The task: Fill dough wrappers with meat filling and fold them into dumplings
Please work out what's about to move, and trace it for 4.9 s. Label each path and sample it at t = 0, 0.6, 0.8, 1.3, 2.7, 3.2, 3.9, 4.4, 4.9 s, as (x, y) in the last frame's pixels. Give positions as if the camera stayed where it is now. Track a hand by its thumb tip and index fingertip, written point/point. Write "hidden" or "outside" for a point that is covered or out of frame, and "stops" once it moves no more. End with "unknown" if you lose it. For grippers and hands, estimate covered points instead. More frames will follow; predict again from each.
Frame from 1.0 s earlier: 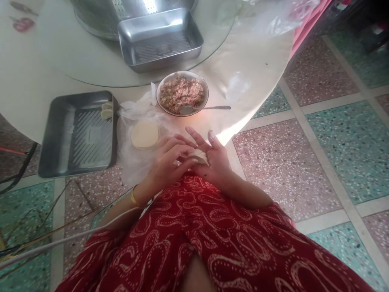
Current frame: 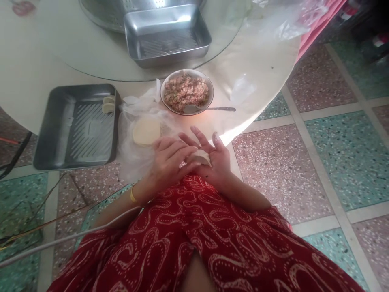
left hand: (197, 157)/(196, 154) (194, 158)/(193, 157) (194, 157)/(194, 160) (196, 159)/(196, 158) (192, 161)/(187, 160) (191, 161)/(189, 161) (191, 163)/(187, 162) (191, 161)/(190, 161) (193, 163)/(195, 161)
right hand: (212, 132)/(190, 126) (212, 132)/(191, 128) (211, 133)/(190, 129) (210, 134)/(190, 130) (217, 133)/(197, 127) (215, 133)/(196, 128) (214, 133)/(195, 128) (209, 136)/(191, 132) (206, 138)/(189, 134)

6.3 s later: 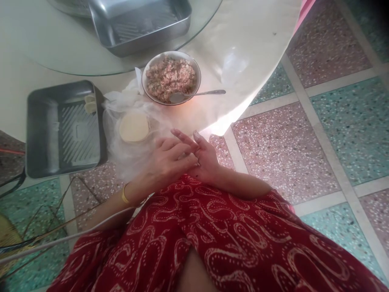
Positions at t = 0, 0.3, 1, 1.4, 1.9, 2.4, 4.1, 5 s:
folded dumpling: (196, 160) (196, 161) (192, 155) (186, 155) (185, 159) (184, 157) (147, 167) (89, 111)

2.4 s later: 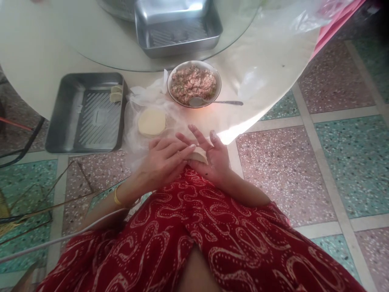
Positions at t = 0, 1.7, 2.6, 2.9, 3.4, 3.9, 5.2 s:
folded dumpling: (199, 155) (167, 157) (116, 101) (116, 101) (115, 106) stops
left hand: (186, 160)/(198, 149) (166, 160)/(174, 151) (119, 110)/(124, 107) (119, 110)/(123, 105) (117, 112)/(117, 106) (106, 113)/(113, 116) (150, 132)/(152, 133)

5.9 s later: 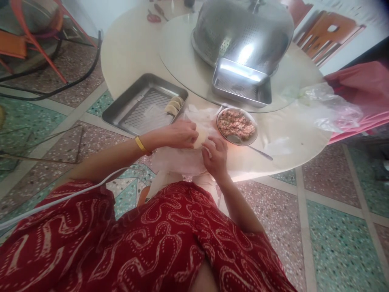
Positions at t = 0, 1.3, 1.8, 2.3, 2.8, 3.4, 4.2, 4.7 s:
round dough wrapper: (199, 138) (198, 136) (199, 135) (194, 132) (205, 116) (194, 122) (202, 142) (207, 156)
left hand: (192, 144)/(190, 144) (192, 144)/(189, 146) (193, 138)/(191, 141) (186, 138)/(187, 130) (189, 120)/(205, 131) (177, 102)/(204, 101) (188, 119)/(215, 123) (196, 130)/(219, 142)
right hand: (205, 148)/(200, 145) (199, 145)/(197, 148) (197, 143)/(196, 144) (200, 127)/(199, 129) (203, 105)/(201, 107) (211, 141)/(201, 140) (208, 130)/(207, 127) (205, 144)/(203, 144)

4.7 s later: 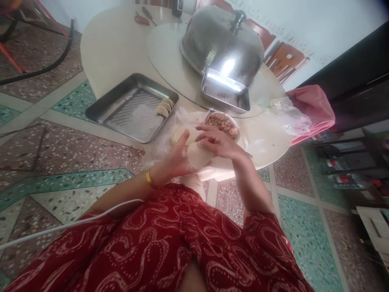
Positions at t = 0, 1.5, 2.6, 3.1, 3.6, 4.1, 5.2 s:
round dough wrapper: (199, 155) (202, 163) (204, 156) stops
metal spoon: (248, 154) (248, 154) (245, 138) (245, 135) (250, 133) (250, 134) (245, 131)
left hand: (189, 131)/(210, 142) (197, 145)/(211, 151) (198, 141)/(215, 146) stops
right hand: (198, 143)/(196, 144) (206, 152)/(206, 155) (244, 145)/(239, 145) (238, 150)/(235, 147) (238, 146)/(235, 145) (243, 144)/(239, 146) (240, 144)/(234, 145)

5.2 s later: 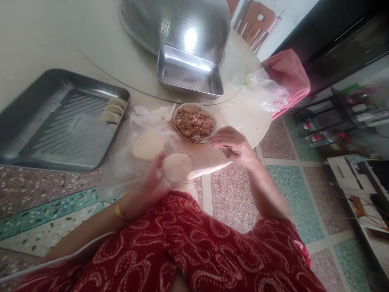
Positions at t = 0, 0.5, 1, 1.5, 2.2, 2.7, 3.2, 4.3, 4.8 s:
round dough wrapper: (177, 167) (178, 167) (184, 157) (180, 158) (181, 164) (180, 163) (176, 160) (175, 162) (171, 158)
metal spoon: (208, 141) (213, 136) (214, 134) (206, 148) (204, 161) (204, 167) (207, 160) (193, 150) (221, 144)
left hand: (168, 150)/(188, 152) (169, 149)/(189, 152) (176, 142)/(192, 145) (169, 143)/(187, 142) (169, 147)/(189, 147) (167, 146)/(188, 146) (162, 142)/(185, 139) (160, 145)/(181, 141) (151, 143)/(173, 136)
right hand: (214, 144)/(208, 147) (221, 137)/(216, 138) (223, 127)/(220, 130) (218, 146)/(215, 148) (222, 170)/(215, 171) (221, 181)/(213, 184) (218, 166)/(218, 157) (200, 143)/(212, 150) (245, 137)/(234, 146)

